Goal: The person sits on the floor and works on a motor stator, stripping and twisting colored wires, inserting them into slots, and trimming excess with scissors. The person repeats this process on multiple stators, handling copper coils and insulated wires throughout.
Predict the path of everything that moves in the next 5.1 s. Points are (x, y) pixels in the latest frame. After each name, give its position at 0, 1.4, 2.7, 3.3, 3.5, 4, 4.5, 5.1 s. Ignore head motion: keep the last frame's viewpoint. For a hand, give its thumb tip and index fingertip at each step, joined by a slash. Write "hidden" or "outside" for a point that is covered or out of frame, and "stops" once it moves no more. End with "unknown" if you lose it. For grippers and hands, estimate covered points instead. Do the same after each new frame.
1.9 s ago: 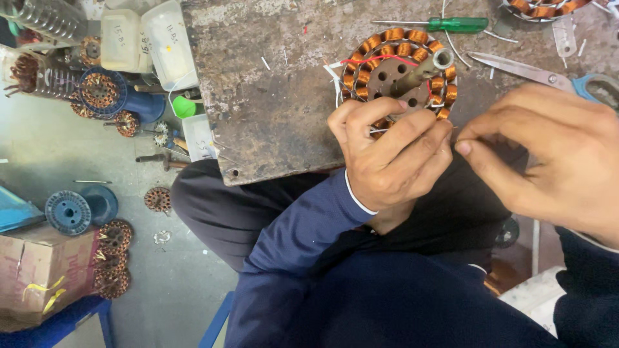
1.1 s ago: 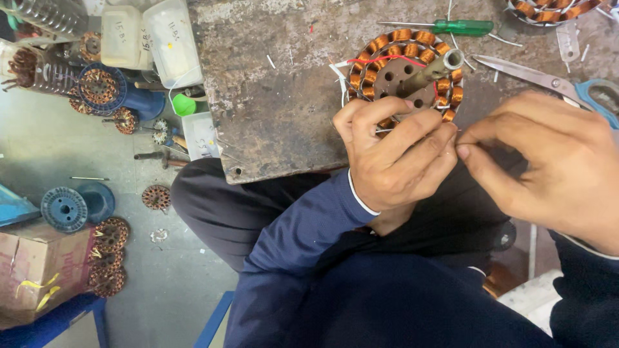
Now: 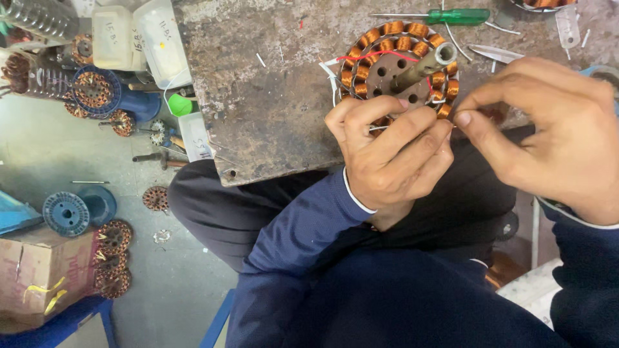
copper-wound stator with brown core and red lead: (398, 76) (410, 74) (415, 75) (413, 79) (415, 79) (416, 75) (415, 78) (426, 99)
blue-handled scissors: (503, 56) (609, 94) (481, 213) (557, 94) (569, 69) (563, 81) stops
left hand: (447, 133)/(448, 122) (454, 122)/(456, 113) (453, 124)/(463, 111) (454, 126)/(460, 112) (457, 126)/(460, 114) (454, 129)/(459, 108) (452, 132)/(459, 115) (372, 83)/(352, 64)
right hand: (466, 119)/(472, 109) (550, 153)/(575, 138) (562, 252)/(500, 273) (573, 143)/(587, 114) (587, 88)/(584, 62) (484, 122)/(472, 112) (471, 120)/(473, 109) (518, 161)/(521, 161)

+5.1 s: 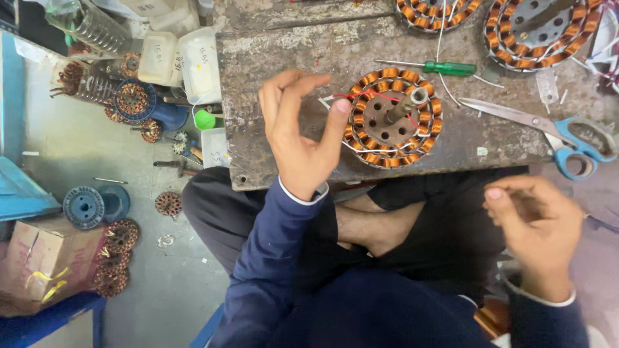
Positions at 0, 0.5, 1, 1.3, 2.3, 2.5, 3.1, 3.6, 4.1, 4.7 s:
copper-wound stator with brown core and red lead: (391, 118) (396, 118) (295, 5) (302, 1) outside stops
left hand: (349, 101)/(333, 85) (425, 107)/(396, 94) outside outside (550, 153)/(570, 122) (529, 119)/(547, 86) (527, 126)/(545, 94) (567, 137)/(602, 86) (556, 86)/(592, 54) (574, 88)/outside
right hand: (490, 189)/(493, 190) (394, 193)/(397, 189) (378, 196)/(381, 193) (389, 216)/(387, 205) outside outside outside outside outside outside

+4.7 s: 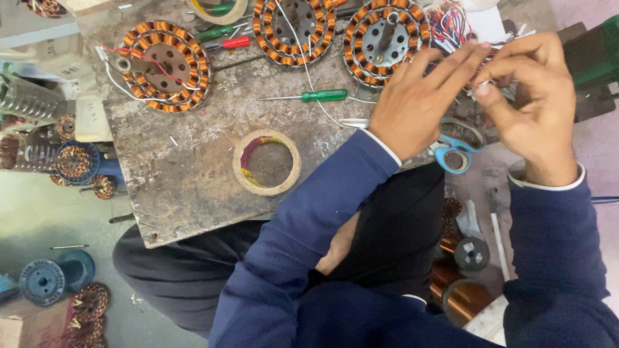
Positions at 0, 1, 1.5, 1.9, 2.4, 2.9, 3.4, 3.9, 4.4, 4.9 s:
copper-wound stator with silver core: (294, 25) (294, 25) (294, 25) hidden hidden hidden (267, 160) (276, 151) stops
set of red, blue and black lead wires: (481, 85) (465, 153) (147, 172) (166, 165) (173, 172) (188, 178) (141, 179) (152, 175) (154, 189) (249, 261)
long white insulation sleeve: (305, 62) (305, 62) (305, 62) (305, 62) (247, 79) (246, 98) (239, 191) (265, 188) (351, 14) hidden
left hand: (430, 104)/(475, 48) (424, 174)/(447, 128) (136, 171)/(172, 150) (171, 166)/(188, 163) (177, 175)/(190, 170) (185, 177)/(196, 173) (141, 172)/(159, 171) (151, 168)/(168, 171) (150, 182)/(162, 183) (251, 254)/(254, 251)
right hand: (473, 83)/(479, 74) (438, 198)/(454, 206) (309, 58)/(312, 44) unknown

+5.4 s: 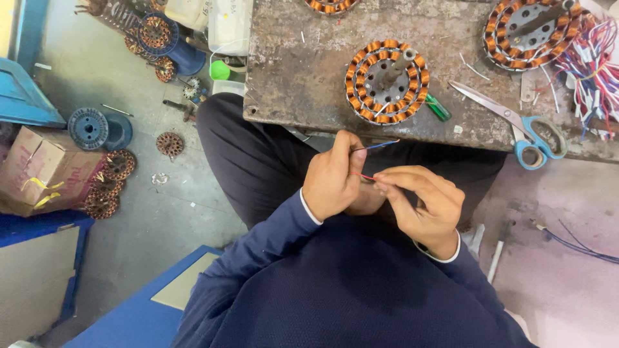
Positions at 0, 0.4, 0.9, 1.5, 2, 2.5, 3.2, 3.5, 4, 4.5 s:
set of red, blue and black lead wires: (360, 162) (348, 166) (342, 144) (354, 161) (338, 128) (359, 96) (363, 88) (366, 86) (382, 96) (395, 89)
green-handled screwdriver: (432, 103) (432, 103) (432, 103) (432, 103) (430, 91) (449, 29) stops
left hand: (367, 159)/(356, 152) (364, 173)/(356, 159) (358, 153)/(352, 152) (353, 156)/(361, 141) (351, 129)/(350, 118) (370, 97)/(371, 83) (372, 87)/(374, 74) (376, 86)/(376, 74) (387, 92)/(391, 74) (397, 88)/(397, 74)
right hand: (382, 181)/(385, 176) (376, 166)/(370, 160) (362, 153)/(366, 140) (374, 163)/(373, 164) (416, 115)/(420, 109) (408, 102)/(415, 96) (353, 99)/(446, 32) (362, 100)/(435, 6) (412, 91)/(420, 80) (419, 83)/(418, 76)

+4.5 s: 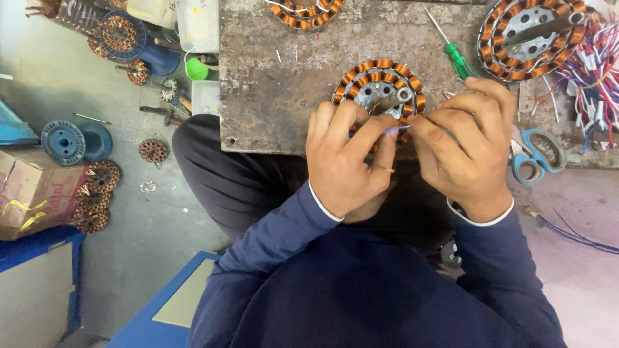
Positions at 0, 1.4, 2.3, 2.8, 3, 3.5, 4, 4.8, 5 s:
set of red, blue and black lead wires: (388, 133) (375, 130) (378, 132) (379, 133) (377, 136) (376, 139) (373, 146) stops
left hand: (391, 133)/(391, 122) (380, 132)/(379, 125) (381, 133)/(381, 128) (383, 139)/(383, 129) (385, 139)/(383, 128) (386, 140)/(383, 127) (386, 140)/(381, 128) (382, 137)/(377, 125) (381, 138)/(377, 126)
right hand: (414, 122)/(413, 121) (399, 120)/(407, 117) (402, 120)/(408, 121) (400, 121)/(408, 120) (399, 121)/(407, 119) (393, 121)/(398, 113) (402, 124)/(405, 120) (406, 144)/(390, 131) (411, 146)/(390, 132)

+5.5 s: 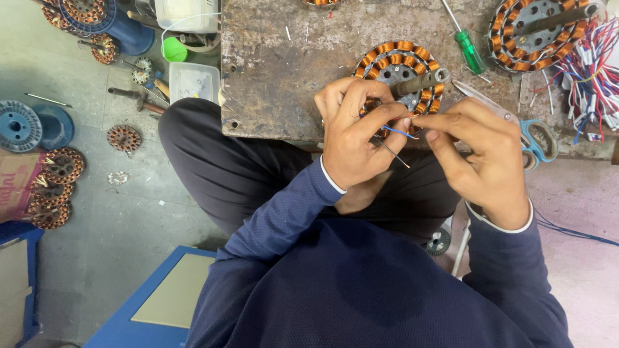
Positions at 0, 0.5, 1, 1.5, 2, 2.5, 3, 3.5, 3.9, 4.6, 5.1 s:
right hand: (433, 131)/(420, 116) (425, 132)/(418, 119) (420, 125)/(421, 117) (423, 112)/(426, 108) (422, 107)/(427, 98) (417, 114)/(423, 107) (419, 125)/(423, 118) (422, 123)/(424, 116) (421, 127)/(425, 118) (422, 116)/(428, 108) (421, 111)/(426, 96)

